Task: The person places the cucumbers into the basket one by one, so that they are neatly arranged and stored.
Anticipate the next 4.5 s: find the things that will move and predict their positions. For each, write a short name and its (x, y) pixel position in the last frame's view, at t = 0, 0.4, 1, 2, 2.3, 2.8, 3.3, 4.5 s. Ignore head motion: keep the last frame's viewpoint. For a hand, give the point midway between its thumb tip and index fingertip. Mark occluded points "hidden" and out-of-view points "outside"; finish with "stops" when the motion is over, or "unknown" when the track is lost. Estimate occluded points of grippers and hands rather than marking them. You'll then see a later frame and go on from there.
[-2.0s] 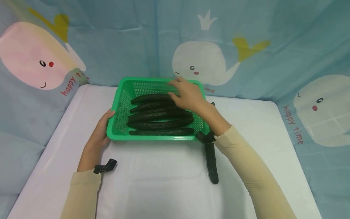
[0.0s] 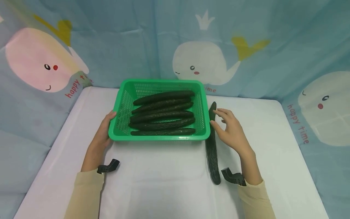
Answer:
long dark green cucumber: (211, 145) (211, 145) (211, 145) (211, 145) (211, 145) (211, 145) (211, 145) (219, 145)
right hand: (211, 116) (218, 117) (218, 119) (215, 124) (215, 126) stops

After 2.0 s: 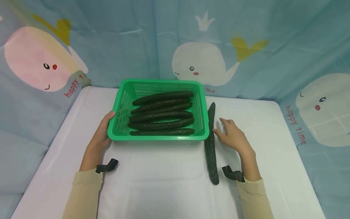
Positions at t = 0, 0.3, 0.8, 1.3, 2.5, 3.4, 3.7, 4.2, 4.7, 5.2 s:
long dark green cucumber: (210, 145) (210, 145) (210, 145) (210, 145) (217, 145) (220, 146) (221, 146) (221, 146) (222, 146) (225, 142)
right hand: (214, 125) (214, 126) (214, 127) (211, 128) (213, 129) (218, 130) (217, 131) (217, 136) (219, 134) (219, 130)

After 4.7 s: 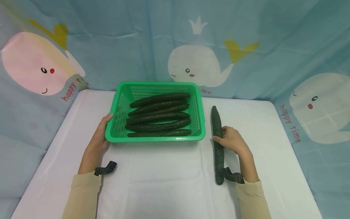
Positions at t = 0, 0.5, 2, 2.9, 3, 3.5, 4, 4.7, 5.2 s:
long dark green cucumber: (218, 145) (221, 142) (216, 118) (187, 102) (184, 102) (167, 102) (159, 101) (161, 116) (161, 116)
right hand: (215, 134) (216, 130) (209, 112) (178, 98) (174, 98) (157, 98) (149, 98) (165, 100) (169, 102)

